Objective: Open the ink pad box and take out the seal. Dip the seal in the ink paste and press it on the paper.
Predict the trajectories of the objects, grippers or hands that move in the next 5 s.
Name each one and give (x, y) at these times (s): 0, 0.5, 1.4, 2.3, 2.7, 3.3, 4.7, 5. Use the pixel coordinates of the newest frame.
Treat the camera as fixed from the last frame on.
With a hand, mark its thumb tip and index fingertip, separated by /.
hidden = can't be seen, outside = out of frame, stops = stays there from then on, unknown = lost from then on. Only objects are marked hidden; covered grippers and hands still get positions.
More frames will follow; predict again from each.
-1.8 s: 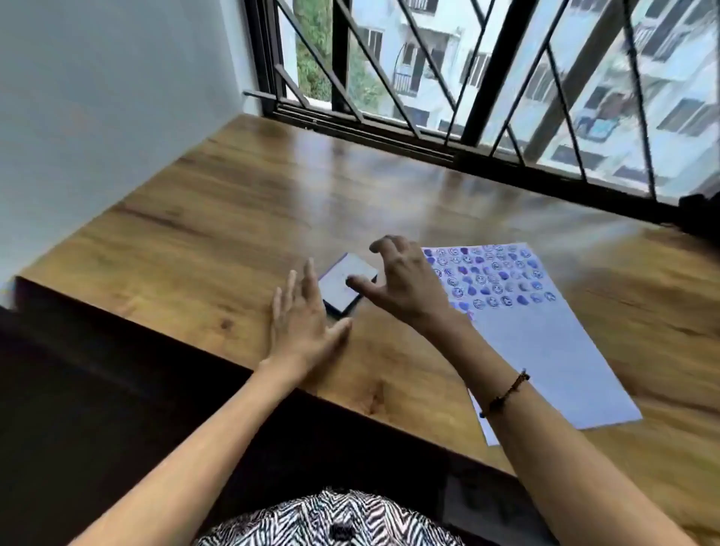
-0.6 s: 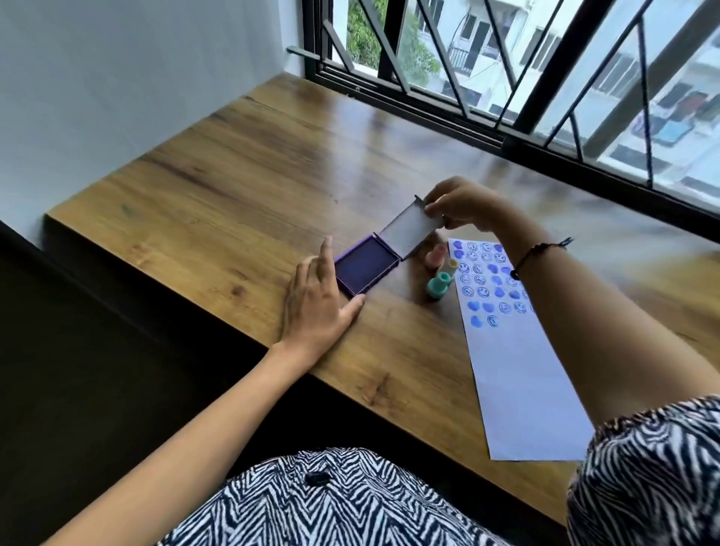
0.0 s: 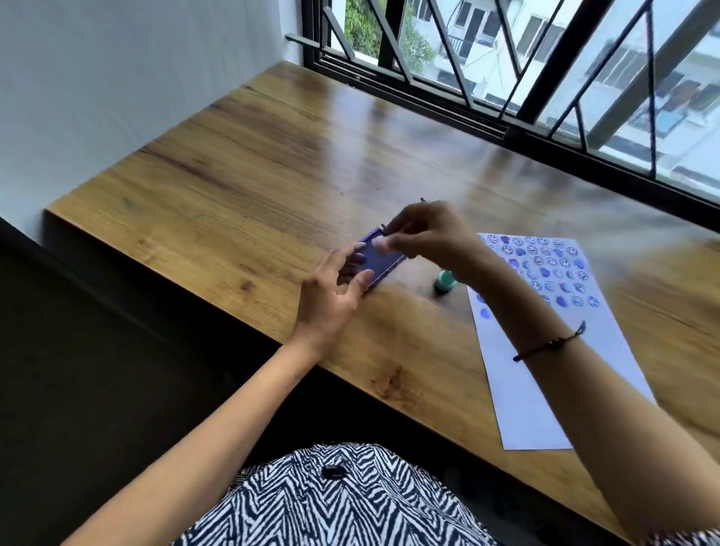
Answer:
pink stamp: (384, 243) (368, 250) hidden hidden (437, 247) (533, 311) (578, 300) (563, 320)
pink stamp cap: (377, 243) (357, 250) (351, 262) (352, 262) (378, 274) (512, 355) (510, 356) (511, 342)
left hand: (369, 270)/(363, 243) (364, 259)/(364, 242) (351, 266)/(349, 259) (352, 264)/(350, 259) (380, 281)/(378, 271) (517, 355)/(505, 339) (516, 358)/(506, 341) (513, 346)/(510, 328)
right hand: (377, 244)/(386, 238) (364, 252)/(366, 250) (389, 240)/(381, 241) (382, 242)/(372, 243) (436, 246)/(432, 235) (537, 310)/(531, 302) (583, 299)/(576, 289) (555, 316)/(553, 313)

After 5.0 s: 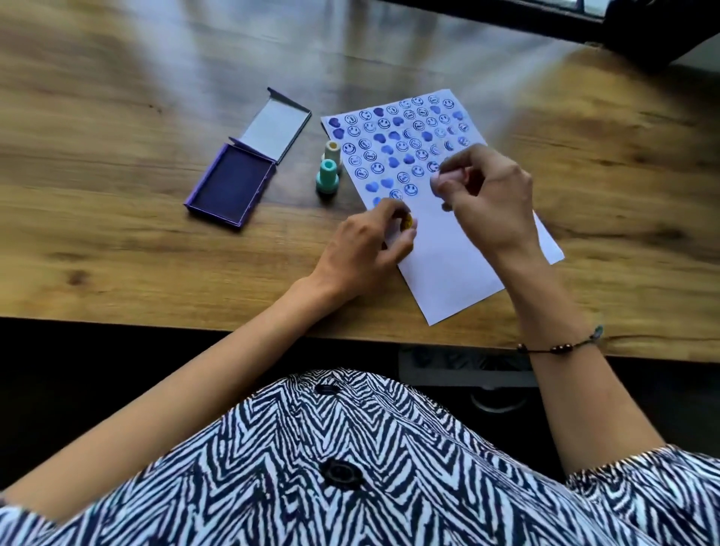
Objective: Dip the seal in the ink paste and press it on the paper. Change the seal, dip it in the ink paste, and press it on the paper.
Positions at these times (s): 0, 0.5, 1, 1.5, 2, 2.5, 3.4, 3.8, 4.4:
pink stamp: (448, 179) (407, 206) (359, 233) stops
pink stamp cap: (408, 222) (390, 207) hidden hidden hidden hidden hidden hidden hidden
teal stamp: (327, 177) (327, 177) (327, 177) (308, 190) (251, 156) (230, 167) (241, 150) (233, 156) (231, 181)
teal stamp cap: hidden hidden hidden (304, 201) (212, 203) (204, 206) (210, 204) stops
left hand: (410, 225)/(404, 208) (386, 216)/(383, 200) (330, 229)/(333, 210) (267, 205)/(264, 183) (210, 198)/(209, 197) (207, 209)/(198, 196) (213, 209)/(204, 196) stops
right hand: (441, 178)/(438, 175) (389, 204)/(394, 199) (354, 225)/(354, 218) (309, 179)/(304, 167) (252, 150)/(238, 140) (236, 157)/(226, 153) (242, 153)/(229, 153) (242, 167)/(226, 167) (230, 183)/(218, 180)

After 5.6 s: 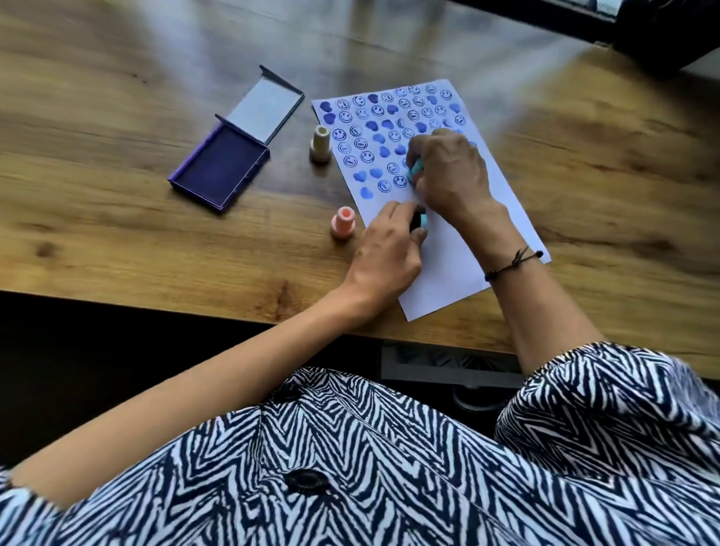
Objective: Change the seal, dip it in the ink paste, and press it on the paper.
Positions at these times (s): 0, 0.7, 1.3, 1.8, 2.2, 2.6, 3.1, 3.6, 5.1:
teal stamp: (415, 170) (416, 170) (466, 177) (305, 146) (200, 167) hidden hidden hidden hidden
teal stamp cap: (421, 221) (420, 220) (415, 215) (286, 203) (197, 206) (172, 208) (170, 202) (170, 203) (179, 201)
left hand: (415, 225)/(418, 204) (418, 227)/(419, 204) (416, 216)/(415, 196) (292, 210)/(290, 181) (202, 212)/(197, 191) (178, 207)/(172, 187) (171, 204)/(172, 193) (168, 202)/(172, 189) (178, 199)/(178, 185)
right hand: (424, 161)/(411, 157) (425, 166)/(412, 159) (451, 184)/(457, 170) (302, 150)/(293, 132) (199, 163)/(184, 142) (191, 159)/(196, 149) (181, 172)/(185, 161) (178, 164)/(177, 157) (213, 172)/(206, 166)

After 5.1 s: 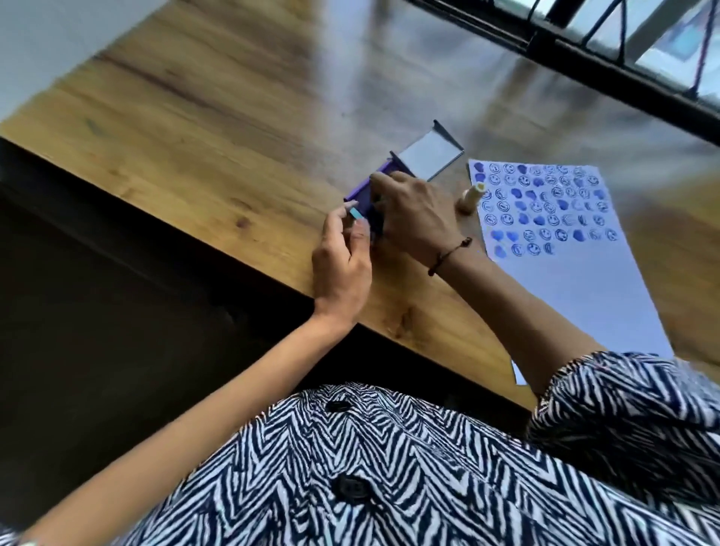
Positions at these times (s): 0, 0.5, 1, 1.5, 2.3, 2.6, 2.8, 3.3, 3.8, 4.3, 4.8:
teal stamp: hidden (586, 227) (579, 241) (573, 245) (668, 227) (636, 265) (624, 269) (388, 185) (373, 199) (388, 181) (403, 178)
teal stamp cap: (356, 214) (568, 280) (568, 287) (565, 286) (565, 287) (558, 277) (557, 277) (351, 207) stops
left hand: (361, 214)/(356, 201) (565, 288)/(564, 262) (571, 293)/(567, 268) (572, 288)/(567, 265) (572, 290)/(569, 268) (564, 282)/(560, 261) (562, 281)/(559, 262) (353, 211)/(351, 201) stops
right hand: (382, 198)/(377, 191) (586, 226)/(584, 220) (583, 240)/(580, 231) (576, 243)/(577, 236) (678, 222)/(664, 217) (643, 262)/(634, 255) (632, 266)/(624, 260) (396, 178)/(387, 172) (374, 195)/(373, 187) (388, 178)/(390, 174) (399, 179)/(391, 174)

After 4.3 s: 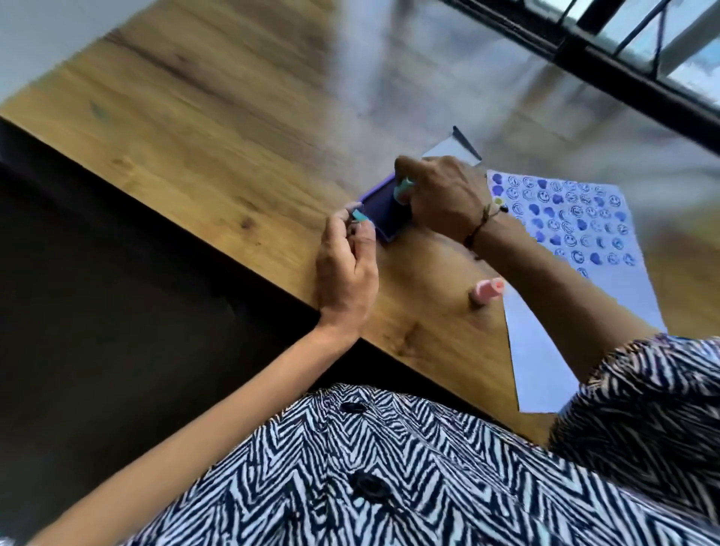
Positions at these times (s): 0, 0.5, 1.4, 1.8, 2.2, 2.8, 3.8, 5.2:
teal stamp: (403, 190) (419, 189) (400, 187) (405, 188) (426, 189) (414, 191) (399, 210) (607, 271)
teal stamp cap: (359, 216) (360, 217) (364, 218) (364, 218) (365, 220) (367, 219) (369, 222) (605, 295)
left hand: (365, 222)/(360, 209) (366, 222)/(358, 209) (368, 223)/(363, 209) (369, 222)/(363, 207) (369, 222)/(364, 209) (370, 224)/(365, 211) (372, 226)/(367, 213) (614, 302)/(610, 286)
right hand: (403, 188)/(405, 183) (414, 190)/(406, 184) (408, 177)/(397, 175) (413, 176)/(404, 175) (425, 180)/(415, 180) (419, 191)/(410, 191) (399, 211)/(394, 203) (610, 273)/(603, 259)

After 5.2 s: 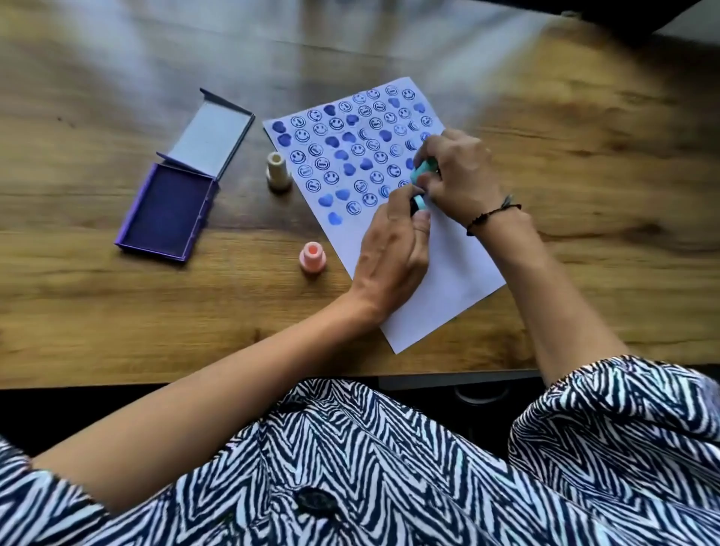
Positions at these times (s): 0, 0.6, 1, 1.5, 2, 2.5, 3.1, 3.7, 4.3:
teal stamp: (424, 171) (419, 171) (487, 134) (463, 197) (437, 201) (148, 190) (167, 185) (165, 198) (154, 193)
teal stamp cap: (419, 203) (411, 202) (411, 199) (404, 196) (390, 203) (74, 211) (89, 194) (88, 194) (79, 196)
left hand: (424, 208)/(421, 190) (416, 206)/(416, 191) (412, 204)/(412, 188) (406, 202)/(406, 183) (390, 212)/(391, 190) (78, 226)/(75, 203) (85, 206)/(93, 193) (90, 204)/(90, 191) (74, 203)/(75, 193)
right hand: (426, 172)/(417, 161) (425, 170)/(416, 162) (480, 136)/(476, 121) (455, 199)/(453, 186) (425, 204)/(425, 189) (153, 173)/(136, 163) (165, 176)/(159, 171) (162, 183)/(145, 181) (154, 188)/(147, 186)

